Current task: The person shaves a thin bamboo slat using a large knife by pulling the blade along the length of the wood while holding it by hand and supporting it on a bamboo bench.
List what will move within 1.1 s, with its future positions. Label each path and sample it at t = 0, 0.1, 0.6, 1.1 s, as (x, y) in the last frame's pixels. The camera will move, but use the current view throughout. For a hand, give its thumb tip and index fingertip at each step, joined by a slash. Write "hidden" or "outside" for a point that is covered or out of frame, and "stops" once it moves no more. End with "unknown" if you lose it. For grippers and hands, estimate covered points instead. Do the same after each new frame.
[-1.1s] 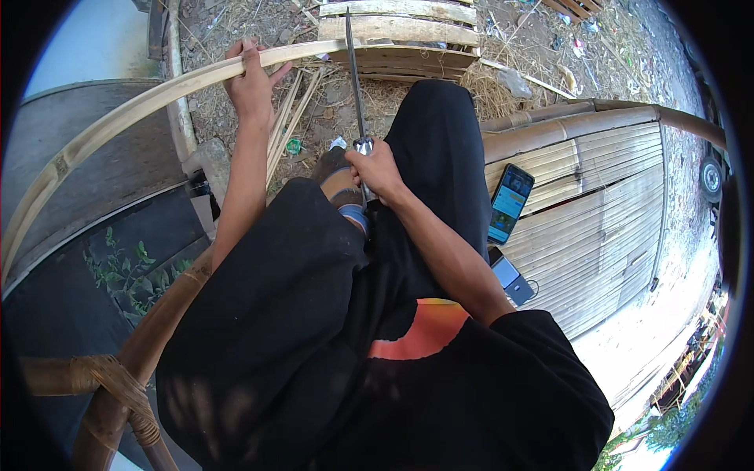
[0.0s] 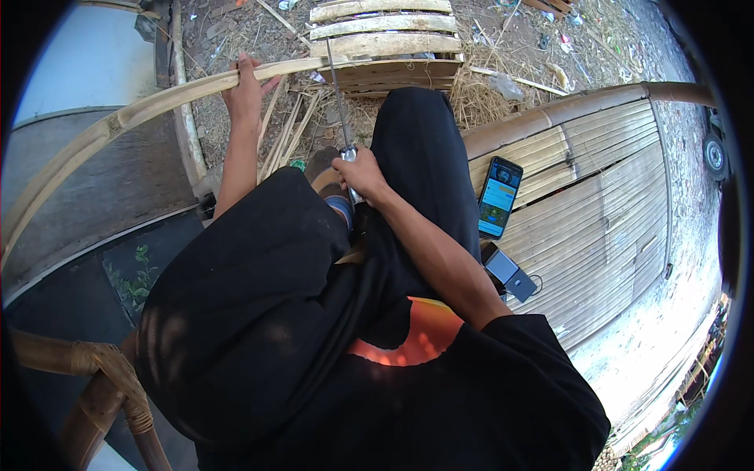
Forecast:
long curved bamboo slat: (159, 102) (160, 101) (149, 81) (143, 90)
large knife: (343, 121) (344, 121) (345, 124) (347, 92)
left hand: (243, 56)/(260, 62) (241, 55)/(257, 62) (245, 45)/(257, 53) (240, 35)/(254, 45)
right hand: (334, 163)/(344, 157) (337, 162)/(343, 162) (342, 169)/(346, 169) (338, 136)/(344, 134)

